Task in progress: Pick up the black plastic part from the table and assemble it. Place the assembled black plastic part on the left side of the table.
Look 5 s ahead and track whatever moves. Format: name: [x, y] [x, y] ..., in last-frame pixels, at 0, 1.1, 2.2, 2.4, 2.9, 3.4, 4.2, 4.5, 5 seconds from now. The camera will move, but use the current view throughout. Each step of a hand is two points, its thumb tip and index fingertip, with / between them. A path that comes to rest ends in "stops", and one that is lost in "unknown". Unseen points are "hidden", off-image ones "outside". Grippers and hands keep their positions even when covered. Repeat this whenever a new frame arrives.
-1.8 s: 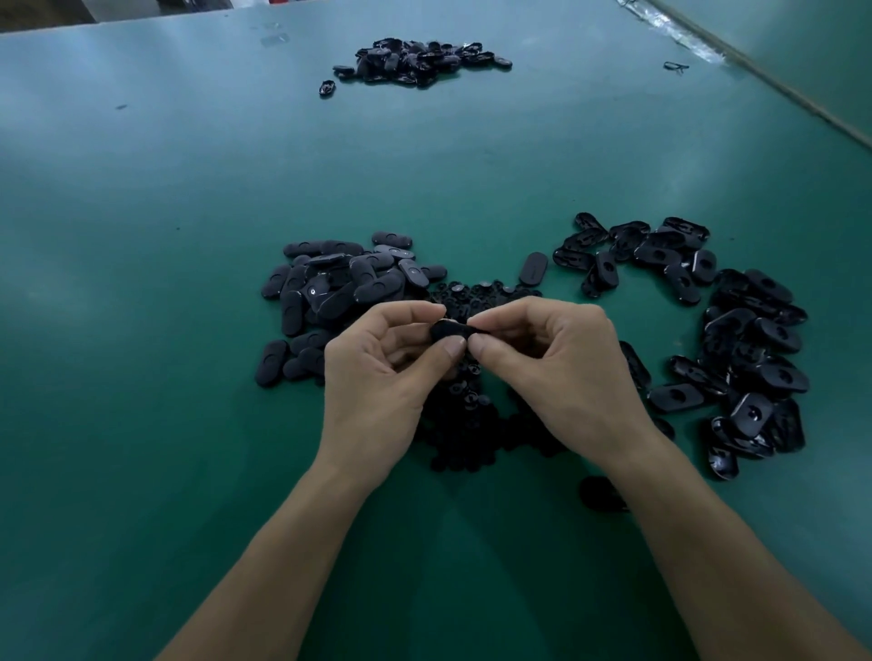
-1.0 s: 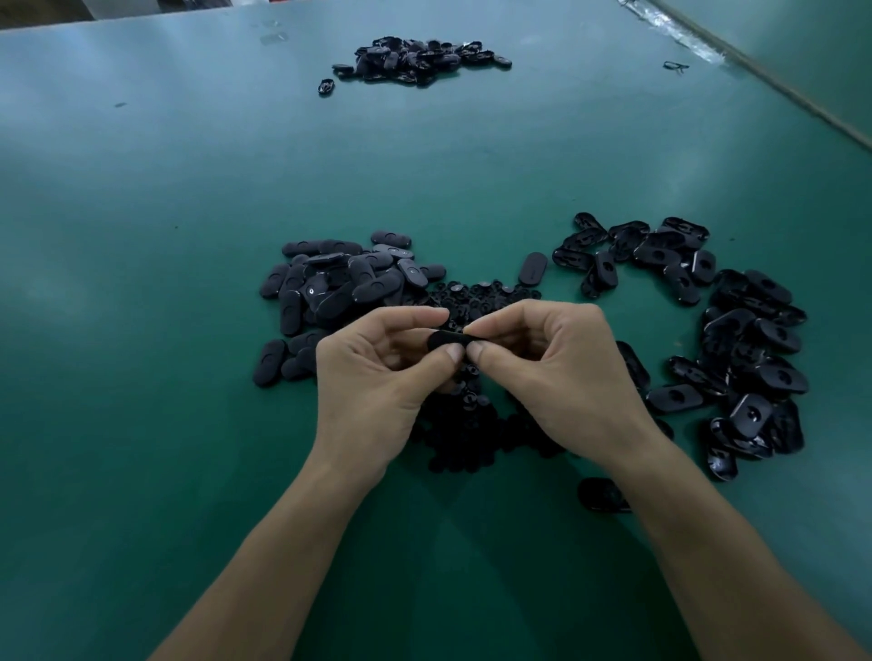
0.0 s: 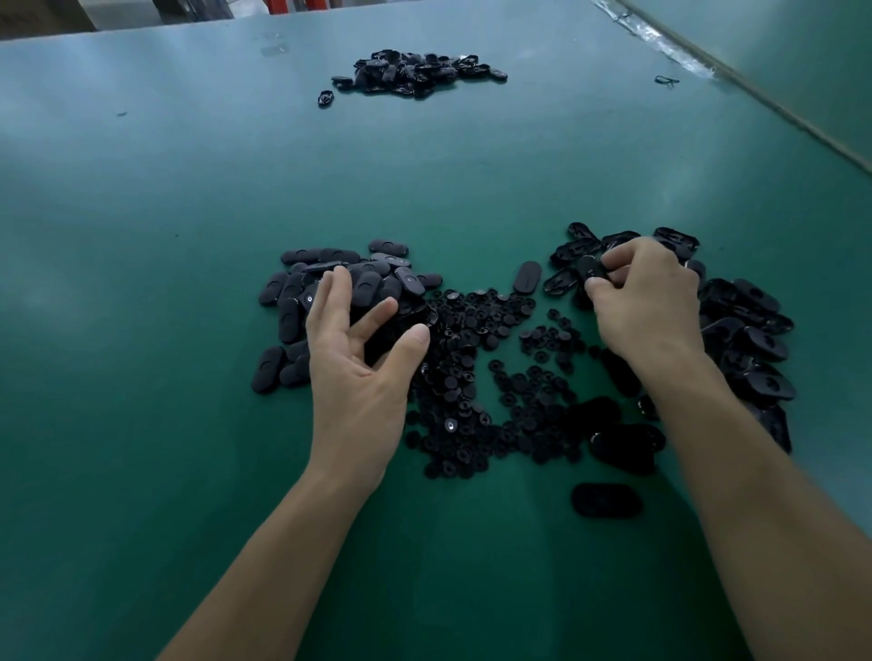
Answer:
black oval plastic shell: [593, 270] [455, 330] [449, 329] [449, 329] [451, 338] [454, 343] [446, 341] [440, 342] [457, 341]
small round black button: hidden hidden [493, 315] [482, 324] [462, 340] hidden hidden hidden hidden
left hand: [418, 326]/[342, 265] [436, 332]/[441, 312] [436, 335]/[438, 316] [435, 335]/[437, 314] [450, 350]/[453, 328] [457, 358]/[462, 330] [454, 354]/[456, 326] [453, 351]/[452, 325] [457, 351]/[449, 321]
right hand: [594, 277]/[603, 261] [479, 322]/[472, 312] [491, 326]/[490, 300] [493, 326]/[481, 313] [475, 343]/[464, 333] [470, 351]/[463, 342] [465, 347]/[452, 335] [469, 350]/[447, 336] [470, 350]/[461, 329]

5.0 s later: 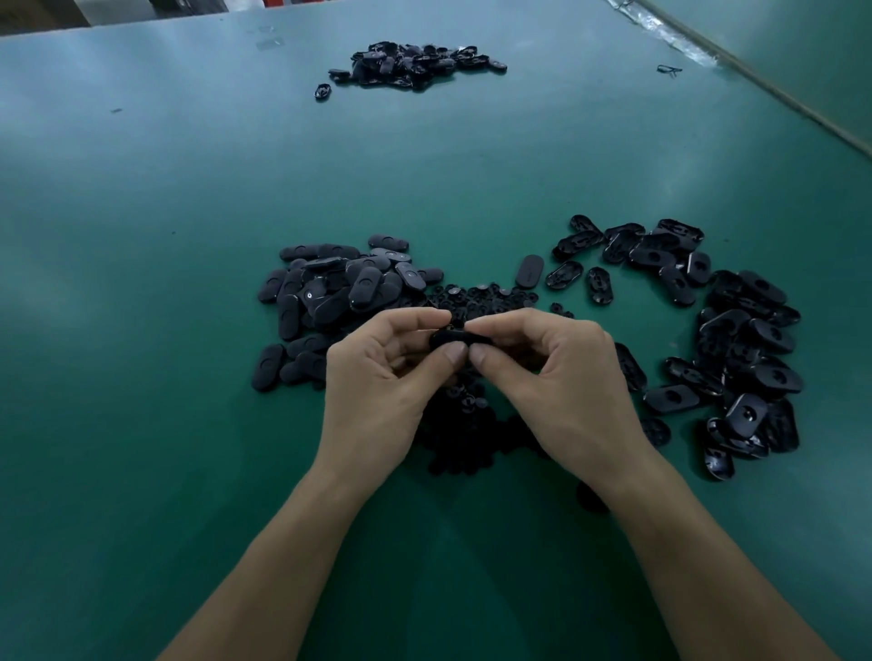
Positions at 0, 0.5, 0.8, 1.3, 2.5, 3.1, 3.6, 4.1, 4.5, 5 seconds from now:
black oval plastic shell: [459, 338] [455, 341] [454, 341] [448, 334] [353, 290] stops
black oval plastic shell: [598, 285] [598, 285] [598, 285] [598, 285] [454, 314] [458, 330] [410, 312] [412, 318] [427, 309] [438, 314]
left hand: [459, 347]/[450, 317] [463, 352]/[458, 323] [463, 354]/[454, 323] [447, 339]/[441, 311] [448, 331]/[440, 296] [438, 326]/[441, 311] [421, 321]/[415, 278] [425, 327]/[410, 298] [432, 325]/[420, 295] [427, 325]/[435, 298]
right hand: [472, 347]/[463, 325] [472, 350]/[465, 340] [473, 347]/[467, 339] [482, 332]/[468, 312] [474, 308]/[457, 301] [472, 330]/[462, 315] [467, 349]/[470, 329] [457, 364]/[467, 358] [466, 353]/[472, 358] [479, 342]/[478, 333]

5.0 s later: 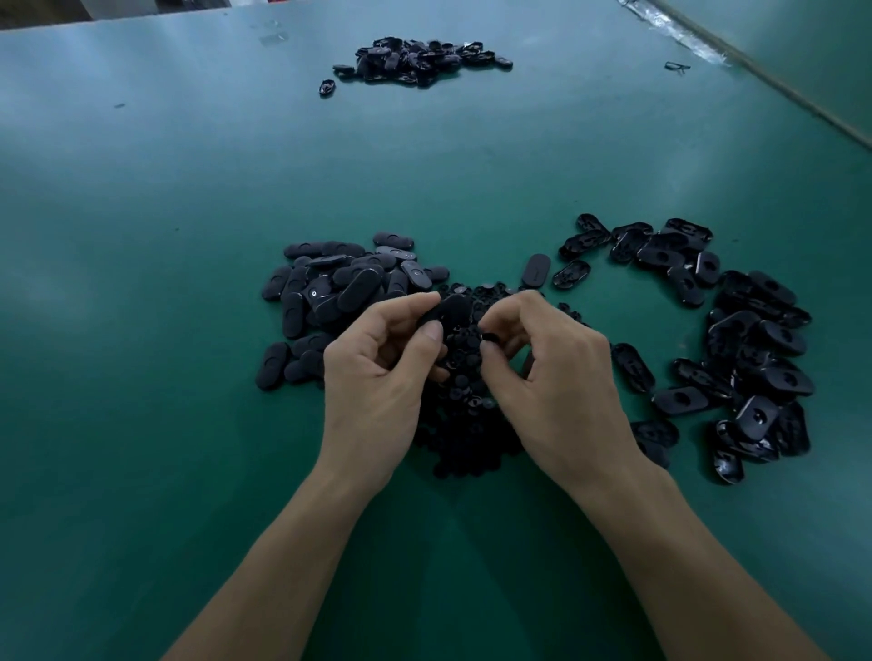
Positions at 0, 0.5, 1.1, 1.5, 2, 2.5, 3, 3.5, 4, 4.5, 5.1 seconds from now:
black oval plastic shell: [446, 313] [447, 321] [451, 332] [457, 332] [457, 332] [459, 335] [444, 333] [462, 333] [464, 338] [419, 304] [360, 283]
small round black button: [488, 337] [482, 326] [461, 332] hidden hidden hidden hidden hidden hidden hidden hidden
left hand: [434, 324]/[441, 297] [440, 329]/[444, 299] [460, 344]/[460, 322] [461, 345]/[463, 322] [461, 345]/[463, 321] [462, 350]/[470, 321] [454, 341]/[458, 319] [463, 344]/[455, 312] [466, 347]/[460, 319] [421, 315]/[414, 288] [420, 319]/[326, 258]
right hand: [486, 341]/[485, 332] [495, 325]/[490, 315] [471, 339]/[466, 333] [473, 339]/[469, 338] [472, 338]/[472, 336] [474, 338]/[466, 335] [472, 343]/[455, 327] [473, 346]/[471, 327] [477, 345]/[477, 334] [539, 283]/[526, 260] [567, 253]/[576, 262]

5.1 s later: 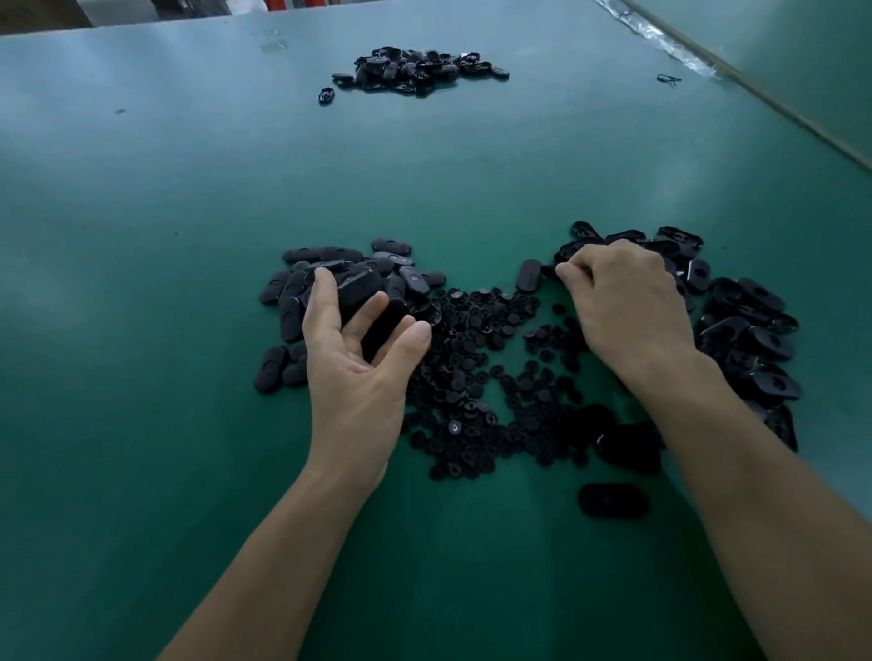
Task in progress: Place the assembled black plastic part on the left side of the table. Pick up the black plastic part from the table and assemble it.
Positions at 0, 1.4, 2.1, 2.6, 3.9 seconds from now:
black oval plastic shell: [565, 275] [437, 317] [425, 309] [441, 319] [451, 337]
small round black button: hidden hidden [466, 361] [481, 329] hidden
left hand: [417, 323]/[325, 263] [457, 333]/[444, 312] [422, 323]/[424, 297] [432, 329]/[435, 309] [458, 351]/[464, 322]
right hand: [562, 260]/[570, 268] [462, 333]/[457, 321] [466, 357]/[468, 354] [484, 336]/[475, 323] [468, 343]/[459, 335]

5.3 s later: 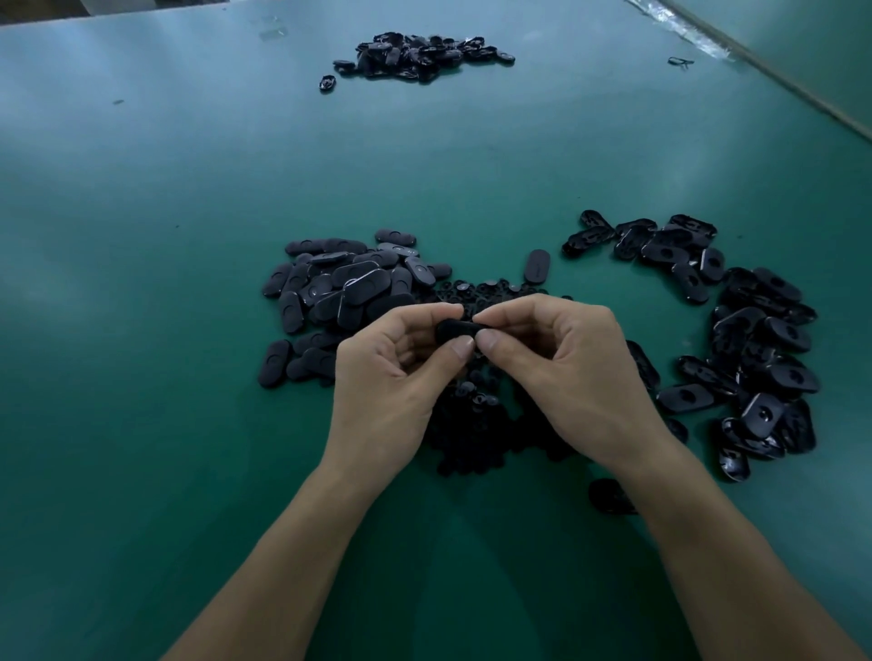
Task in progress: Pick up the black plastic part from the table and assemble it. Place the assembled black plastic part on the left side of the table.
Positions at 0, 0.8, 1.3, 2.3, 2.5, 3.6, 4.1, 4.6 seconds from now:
black oval plastic shell: [461, 331] [466, 343] [440, 317] [360, 272] stops
black oval plastic shell: [631, 241] [631, 241] [631, 241] [620, 237] [557, 234] [451, 319] stops
left hand: [468, 343]/[462, 311] [474, 351]/[473, 325] [437, 324]/[434, 300] [421, 314]/[360, 250] [445, 317]/[424, 271] [432, 318]/[430, 308] stops
right hand: [477, 336]/[473, 323] [481, 346]/[477, 338] [535, 285]/[529, 252] [645, 235]/[615, 219] [578, 230]/[558, 209] [477, 335]/[470, 305] [474, 339]/[474, 333] [474, 340]/[477, 332]

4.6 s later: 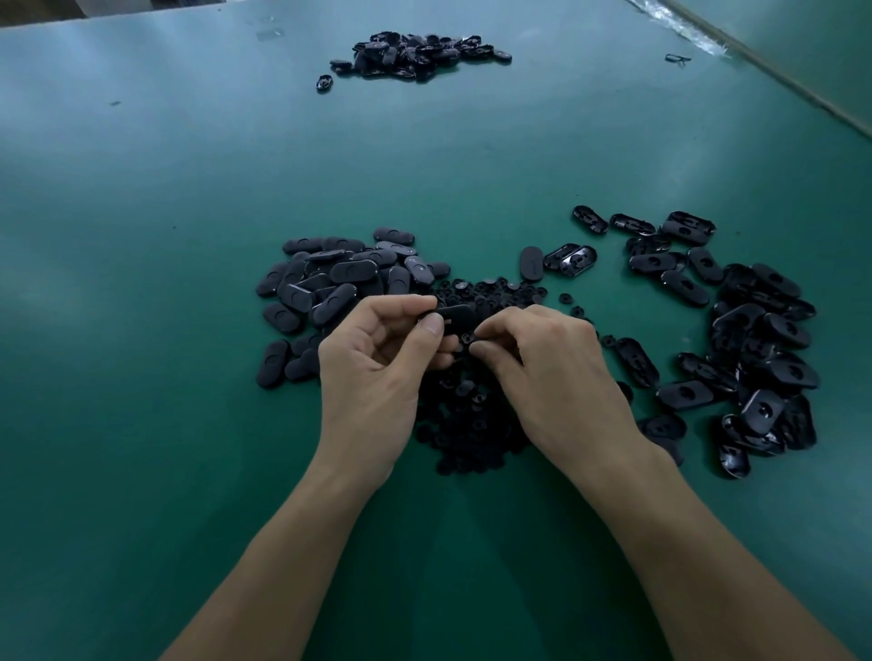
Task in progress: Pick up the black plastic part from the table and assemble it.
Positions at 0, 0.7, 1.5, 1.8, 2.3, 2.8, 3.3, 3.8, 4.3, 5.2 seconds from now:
black oval plastic shell: [451, 319] [445, 314] [442, 326] [448, 327] [460, 330] [455, 329] [462, 331] [465, 335] [462, 340] [357, 273]
small round black button: [471, 339] [486, 295] [456, 328] hidden hidden hidden hidden hidden hidden hidden
left hand: [436, 319]/[437, 306] [432, 318]/[430, 306] [448, 331]/[449, 317] [449, 332]/[449, 316] [465, 349]/[469, 321] [465, 335]/[462, 320] [460, 338]/[455, 314] [465, 347]/[466, 320] [468, 345]/[464, 328] [422, 313]/[335, 257]
right hand: [474, 338]/[477, 330] [505, 295]/[496, 277] [464, 335]/[455, 317] [469, 328]/[452, 312] [473, 332]/[497, 336] [472, 326]/[478, 318] [475, 337]/[472, 315] [477, 340]/[479, 332] [474, 343]/[475, 326] [651, 295]/[621, 249]

